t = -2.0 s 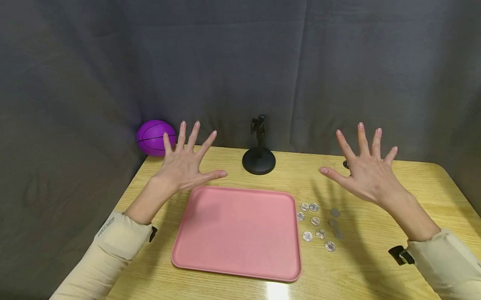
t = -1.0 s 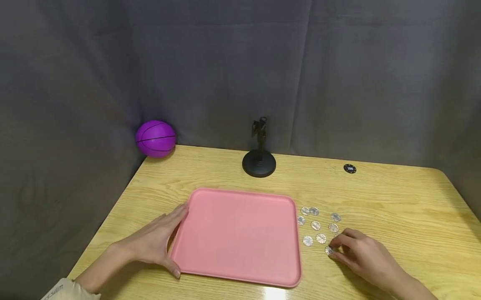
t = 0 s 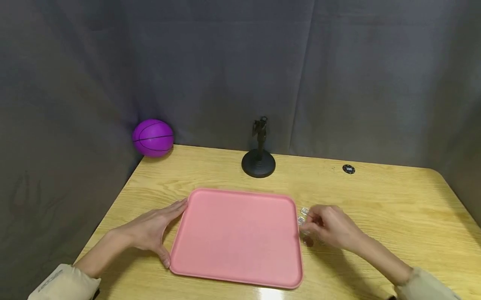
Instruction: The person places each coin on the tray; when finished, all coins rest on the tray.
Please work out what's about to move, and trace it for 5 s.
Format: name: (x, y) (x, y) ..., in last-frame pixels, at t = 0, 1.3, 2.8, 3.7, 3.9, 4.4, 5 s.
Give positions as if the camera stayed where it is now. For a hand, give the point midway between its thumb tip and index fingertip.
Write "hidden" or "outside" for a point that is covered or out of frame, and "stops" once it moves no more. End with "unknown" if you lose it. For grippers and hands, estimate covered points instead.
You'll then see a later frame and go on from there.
silver coin: hidden hidden (344, 233) (198, 226) stops
right hand: (299, 224) (237, 194) (337, 229) (198, 221) (201, 220) (289, 200) (332, 200)

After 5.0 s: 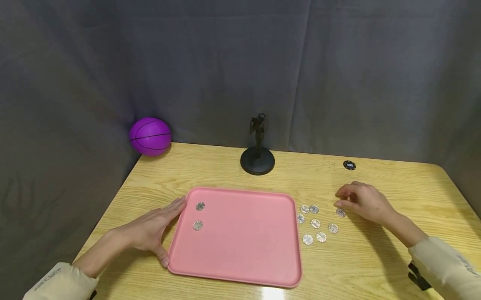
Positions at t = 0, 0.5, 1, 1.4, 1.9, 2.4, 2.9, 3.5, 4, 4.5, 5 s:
silver coin: (340, 212) (341, 212) (342, 212) (342, 212) (320, 199) (260, 224) (198, 250) stops
silver coin: (333, 228) (333, 228) (333, 228) (333, 228) (333, 228) (333, 228) (333, 228) (335, 228) (332, 219) stops
right hand: (332, 197) (322, 203) (322, 212) (336, 210) (314, 197) (204, 239) (219, 225) (327, 215) (333, 217) (328, 218) (324, 216)

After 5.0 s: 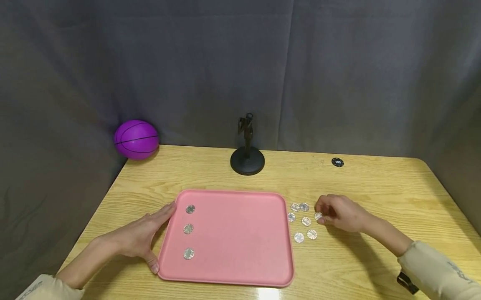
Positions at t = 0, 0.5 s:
right hand: (314, 214) (264, 194)

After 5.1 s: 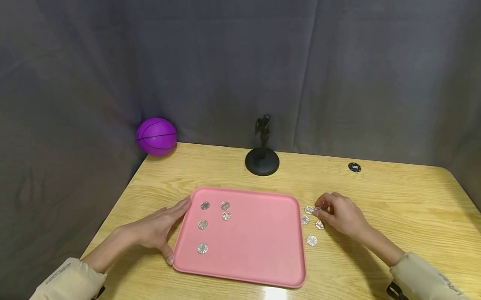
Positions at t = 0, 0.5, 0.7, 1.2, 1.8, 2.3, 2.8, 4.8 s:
silver coin: (317, 210) (319, 209) (318, 210) (317, 206) (269, 225) (225, 242) stops
right hand: (312, 206) (315, 205) (316, 206) (314, 204) (262, 207) (225, 235) (247, 222) unknown

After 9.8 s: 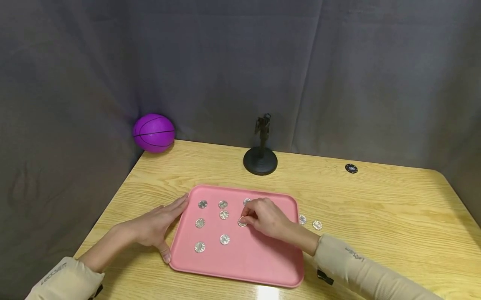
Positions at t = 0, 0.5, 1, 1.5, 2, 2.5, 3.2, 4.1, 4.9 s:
silver coin: (317, 225) (317, 224) (317, 224) (317, 223) (319, 222) (276, 220) (246, 247) stops
silver coin: (302, 220) (302, 220) (302, 220) (302, 220) (302, 220) (302, 220) (302, 220) (302, 218) (314, 214)
right hand: (242, 216) (264, 207) (308, 224) (311, 220) (314, 219) (276, 215) (251, 233) (298, 214) (310, 212)

